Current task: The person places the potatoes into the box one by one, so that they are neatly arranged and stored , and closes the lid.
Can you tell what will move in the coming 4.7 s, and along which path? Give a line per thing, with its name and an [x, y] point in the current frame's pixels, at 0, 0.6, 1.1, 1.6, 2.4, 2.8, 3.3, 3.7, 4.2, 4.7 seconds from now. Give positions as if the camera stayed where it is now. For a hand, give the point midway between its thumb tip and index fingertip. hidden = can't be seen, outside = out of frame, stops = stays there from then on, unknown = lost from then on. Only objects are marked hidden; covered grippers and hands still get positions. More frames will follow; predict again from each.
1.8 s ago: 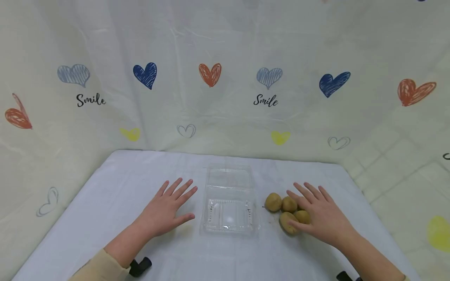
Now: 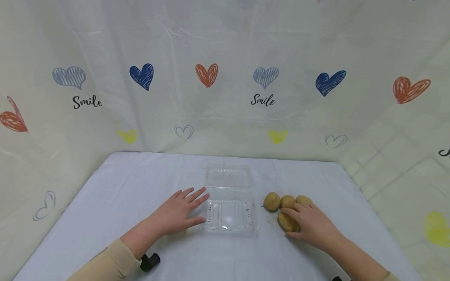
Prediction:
oblong yellow-brown potato: [288, 222] [286, 221] [287, 215] [271, 207] [236, 211] [232, 213] [234, 213] [233, 213] [223, 219] [217, 220]
right hand: [290, 225] [289, 222] [289, 217] [273, 210] [238, 214] [236, 216] [241, 215] [241, 214] [231, 220] [224, 222]

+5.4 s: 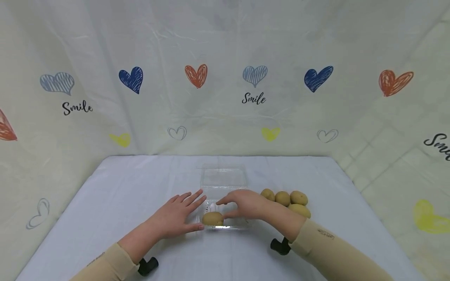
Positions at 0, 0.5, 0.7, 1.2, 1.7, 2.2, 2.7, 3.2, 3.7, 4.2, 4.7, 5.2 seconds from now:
round brown potato: [267, 195] [267, 195] [267, 195] [267, 195] [266, 199] [265, 198] [263, 190] [243, 194] [229, 208] [228, 206] [226, 205] [219, 203]
right hand: [227, 213] [247, 200] [259, 195] [271, 193] [269, 201] [270, 201] [266, 192] [248, 197] [233, 210] [235, 208] [232, 206] [226, 203]

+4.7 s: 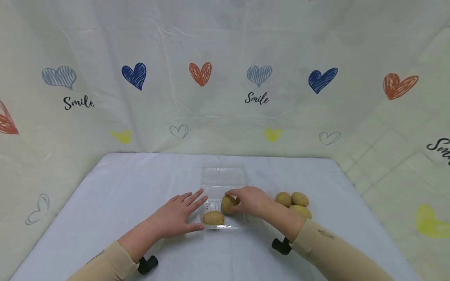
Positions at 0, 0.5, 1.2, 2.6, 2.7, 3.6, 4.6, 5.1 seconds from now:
round brown potato: [229, 205] [221, 202] [211, 203] stops
small round brown potato: [283, 200] [283, 200] [283, 200] [283, 200] [283, 200] [282, 201] [278, 191] [250, 192]
right hand: [234, 205] [228, 202] [218, 203] [269, 198] [277, 197] [287, 202] [280, 193] [254, 194]

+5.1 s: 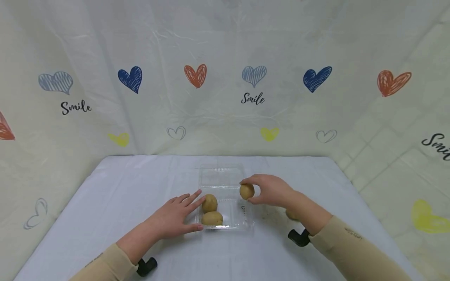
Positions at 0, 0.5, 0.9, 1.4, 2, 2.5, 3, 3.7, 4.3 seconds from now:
small round brown potato: [247, 191] [234, 200] [228, 207] [226, 205] stops
right hand: [251, 193] [239, 202] [232, 208] [233, 206] [232, 204] [231, 204] [234, 203] [252, 198] [282, 202]

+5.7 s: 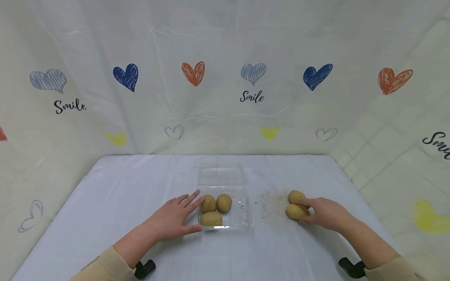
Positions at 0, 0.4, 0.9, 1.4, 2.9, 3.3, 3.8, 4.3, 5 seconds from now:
oblong yellow potato: [297, 212] [297, 212] [298, 212] [283, 205] [236, 218] stops
right hand: [305, 215] [305, 215] [305, 215] [288, 208] [242, 219] [242, 218] [241, 218] [246, 208] [269, 197]

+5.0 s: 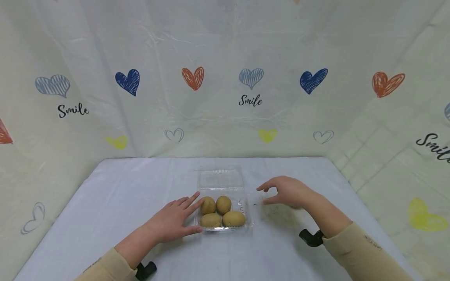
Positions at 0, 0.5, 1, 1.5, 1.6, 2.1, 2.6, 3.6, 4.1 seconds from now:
oval brown potato: [296, 200] [296, 200] [295, 200] [295, 199] [295, 199] [294, 199] [286, 191] [244, 192] [240, 201]
right hand: [268, 198] [293, 196] [301, 199] [299, 200] [299, 200] [298, 200] [288, 194] [246, 194] [243, 203]

